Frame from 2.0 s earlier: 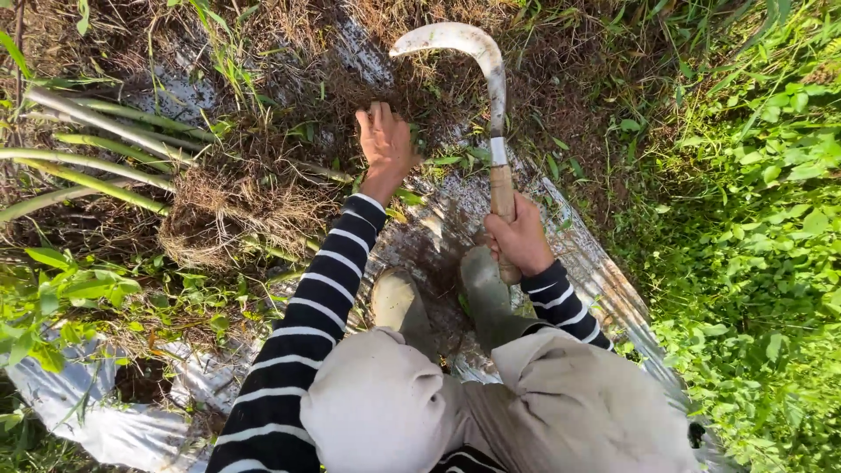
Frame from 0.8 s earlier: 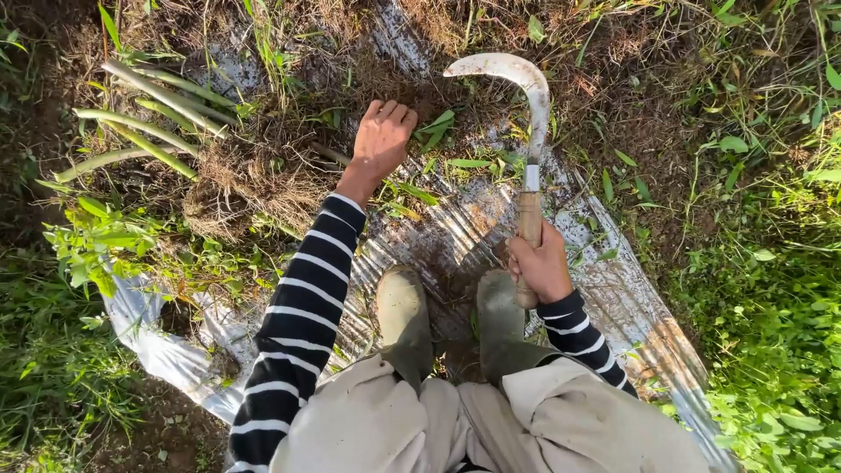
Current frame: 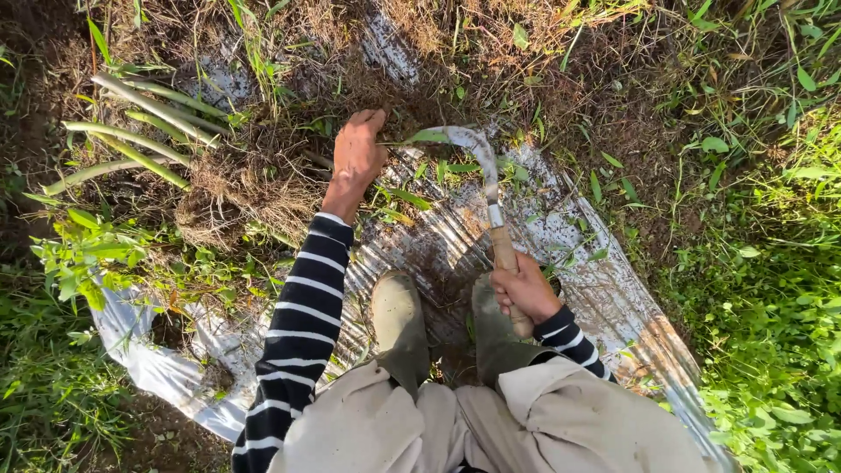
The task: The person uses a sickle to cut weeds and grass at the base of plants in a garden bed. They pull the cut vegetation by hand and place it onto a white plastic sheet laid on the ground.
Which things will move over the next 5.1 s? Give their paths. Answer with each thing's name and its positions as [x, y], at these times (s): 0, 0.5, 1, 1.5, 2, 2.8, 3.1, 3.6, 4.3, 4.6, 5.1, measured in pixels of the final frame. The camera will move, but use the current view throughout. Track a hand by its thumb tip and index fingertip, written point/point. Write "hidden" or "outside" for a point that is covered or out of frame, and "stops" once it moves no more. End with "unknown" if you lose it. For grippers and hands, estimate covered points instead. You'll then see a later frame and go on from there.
curved sickle with wooden handle: [491, 197] [505, 173] [472, 184] [485, 161] [500, 152] [478, 118] [458, 129] [452, 143] [470, 149] [478, 154] [471, 149]
small clump of brown roots and weeds: [378, 108] [375, 109] [363, 114] [310, 121] hidden hidden hidden hidden hidden hidden hidden
tangle of dry brown roots and soil: hidden hidden hidden hidden [360, 59] [376, 80] [379, 83] [383, 92] [375, 123] [356, 146] [381, 116]
left hand: [371, 128]/[386, 117] [370, 134]/[369, 113] [361, 143]/[355, 116] [314, 158]/[312, 136] [388, 100]/[348, 55] [369, 101]/[366, 99] [366, 105]/[370, 98] [369, 109]/[375, 101] [365, 149]/[374, 143] [343, 185]/[350, 173] [392, 139]/[367, 109]
right hand: [493, 270]/[492, 268] [491, 251]/[488, 249] [472, 258]/[468, 256] [472, 246]/[467, 237] [478, 233]/[486, 229] [469, 191]/[470, 188] [460, 198]/[460, 195] [454, 215]/[452, 211] [461, 225]/[459, 222] [467, 232]/[465, 226] [465, 227]/[461, 219]

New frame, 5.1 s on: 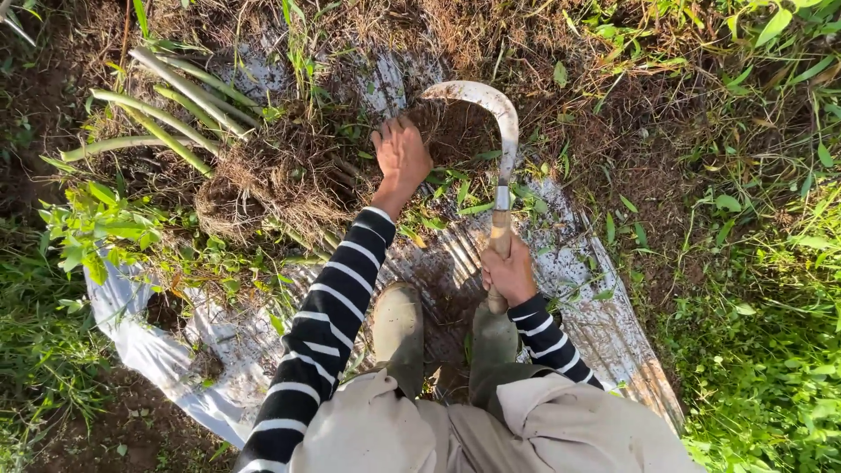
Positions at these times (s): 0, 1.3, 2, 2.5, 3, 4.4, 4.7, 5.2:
curved sickle with wooden handle: [503, 181] [517, 200] [501, 212] [551, 196] [572, 186] [568, 158] [549, 118] [578, 160]
tangle of dry brown roots and soil: [418, 134] [412, 151] [357, 179] [372, 176] hidden hidden hidden hidden
clump of dry weeds with soil: hidden hidden hidden hidden [483, 81] [498, 77] [494, 72] [515, 81]
left hand: [424, 158]/[405, 125] [397, 177]/[408, 165] [352, 224]/[358, 193] [382, 225]/[389, 224] [513, 107]/[471, 80] [495, 106]/[494, 95] [495, 109]/[496, 97] [495, 114]/[501, 99]
right hand: [486, 255]/[483, 248] [490, 273]/[488, 268] [481, 281]/[478, 277] [515, 266]/[514, 261] [529, 254]/[532, 250] [547, 224]/[543, 219] [550, 189]/[549, 182] [561, 222]/[558, 214]

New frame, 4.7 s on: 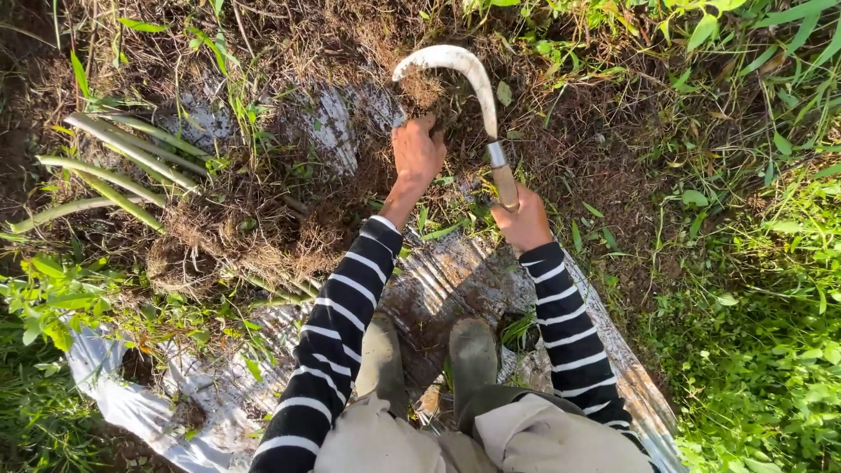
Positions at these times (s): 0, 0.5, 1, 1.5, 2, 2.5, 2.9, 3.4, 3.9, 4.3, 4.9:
curved sickle with wooden handle: [493, 138] [524, 179] [522, 213] [537, 207] [546, 208] [547, 210] [515, 189] [515, 225] [460, 224] [465, 248] [507, 226]
clump of dry weeds with soil: [423, 105] [445, 112] [446, 135] [443, 154] [443, 154] [456, 141] [465, 146] [406, 197] [378, 219] [371, 232] [389, 210]
left hand: [434, 137]/[435, 125] [436, 141]/[440, 126] [436, 164]/[447, 163] [433, 179]/[440, 177] [441, 165]/[441, 147] [464, 159]/[443, 144] [458, 168]/[449, 151] [393, 221]/[400, 196] [368, 226]/[379, 201] [360, 249]/[374, 230] [407, 237]/[423, 190]
right hand: [502, 208]/[501, 201] [514, 242]/[512, 234] [502, 283]/[498, 278] [509, 276]/[507, 269] [513, 278]/[512, 272] [514, 279]/[516, 276] [506, 257]/[512, 240] [495, 296]/[492, 289] [456, 293]/[452, 286] [462, 314]/[458, 308] [479, 301]/[484, 296]

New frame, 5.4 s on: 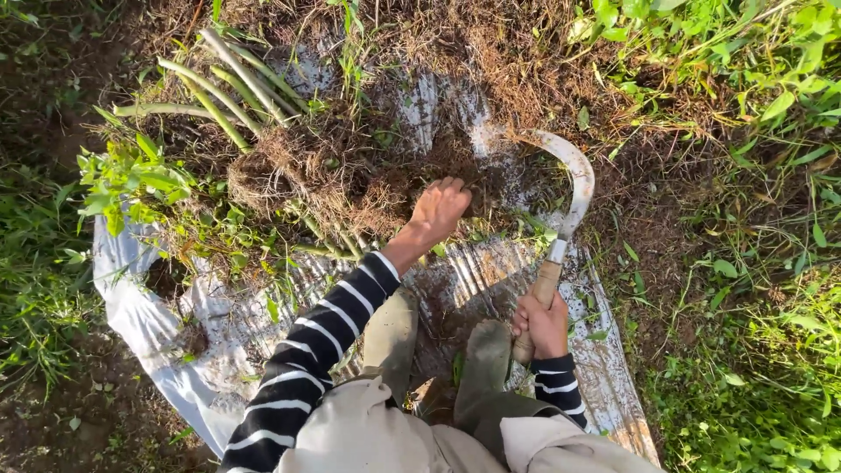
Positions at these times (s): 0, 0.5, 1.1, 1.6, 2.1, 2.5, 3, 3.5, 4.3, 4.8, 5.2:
curved sickle with wooden handle: [564, 234] [550, 228] [553, 231] [549, 231] [529, 228] [564, 228] [662, 252] [671, 271] [670, 288] [646, 268] [609, 271]
clump of dry weeds with soil: [447, 189] [352, 159] [358, 158] [356, 165] hidden hidden hidden hidden hidden hidden hidden
bunch of dry grass and weeds: hidden hidden hidden hidden hidden hidden hidden hidden [568, 141] [546, 125] [531, 135]
left hand: [451, 205]/[459, 204] [346, 191]/[359, 178] [381, 218]/[384, 175] [362, 195]/[377, 182] [380, 198]/[391, 187] [431, 207]/[442, 190] [519, 243]/[525, 227] [512, 255]/[519, 237] [563, 230]/[593, 213] [533, 164]/[544, 132] [517, 161]/[515, 155]
right hand: [520, 299]/[527, 295] [512, 296]/[517, 293] [513, 296]/[517, 292] [510, 296]/[515, 293] [497, 296]/[502, 295] [518, 290]/[524, 288] [591, 299]/[594, 297] [601, 313]/[606, 312] [601, 328]/[607, 325] [590, 320]/[593, 316] [578, 310]/[562, 313]

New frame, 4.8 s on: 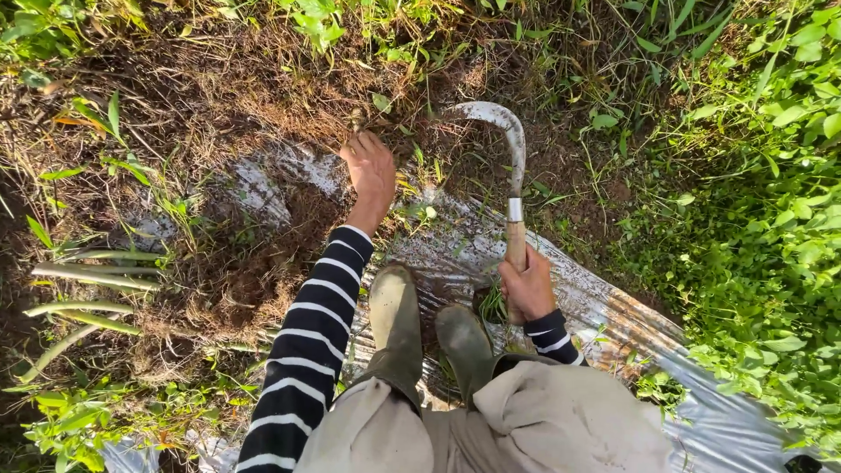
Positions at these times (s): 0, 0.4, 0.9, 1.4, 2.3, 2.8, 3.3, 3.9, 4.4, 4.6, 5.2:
curved sickle with wooden handle: [515, 193] [492, 214] [477, 209] [488, 191] [459, 195] [503, 187] [448, 212] [479, 193] [476, 192] [438, 181] [427, 198]
bunch of dry grass and weeds: [363, 131] [367, 141] [369, 149] [364, 132] [361, 130] [320, 140] [341, 143] [336, 151] [338, 137] [326, 133] [312, 126]
left hand: [381, 167]/[367, 137] [372, 170]/[369, 164] [370, 167]/[372, 168] [401, 171]/[380, 130] [368, 176]/[361, 168] [325, 169]/[320, 165] [340, 158]/[340, 156] [345, 181]/[336, 173] [360, 171]/[345, 157] [340, 159]/[342, 156] [312, 149]/[316, 139]
right hand: [503, 267]/[504, 261] [489, 265]/[481, 275] [481, 245]/[472, 269] [483, 235]/[471, 255] [464, 235]/[458, 260] [493, 228]/[476, 252] [456, 256]/[450, 277] [465, 237]/[456, 258] [464, 240]/[456, 258] [436, 228]/[435, 249] [433, 235]/[436, 260]

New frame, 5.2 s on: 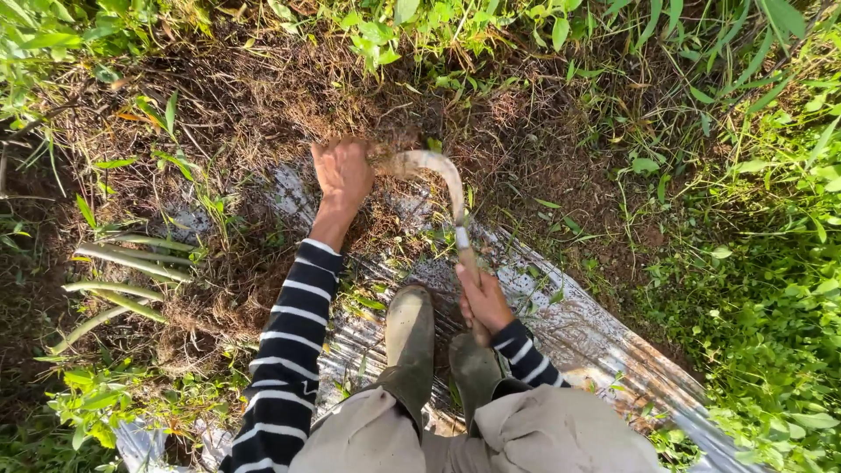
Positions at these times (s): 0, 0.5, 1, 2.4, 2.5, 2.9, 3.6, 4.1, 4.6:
curved sickle with wooden handle: [459, 223] [539, 207] [488, 178] [485, 197] [508, 200] [463, 197] [479, 206] [471, 211] [422, 238]
bunch of dry grass and weeds: [355, 139] [373, 164] hidden [357, 134] [357, 140] [344, 157] [358, 168] [350, 149] [310, 214]
left hand: [352, 161]/[357, 152] [391, 219]/[389, 192] [440, 135]/[454, 104] [356, 152]/[355, 158] [357, 157]/[357, 163] [343, 173]/[341, 182] [406, 218]/[383, 166] [365, 175]/[364, 161] [338, 246]/[325, 227]
right hand: [460, 261]/[460, 286] [515, 240]/[504, 262] [472, 216]/[467, 237] [470, 241]/[463, 261] [480, 243]/[470, 261] [452, 245]/[449, 260] [470, 254]/[468, 272] [461, 262]/[457, 279] [433, 283]/[433, 294]

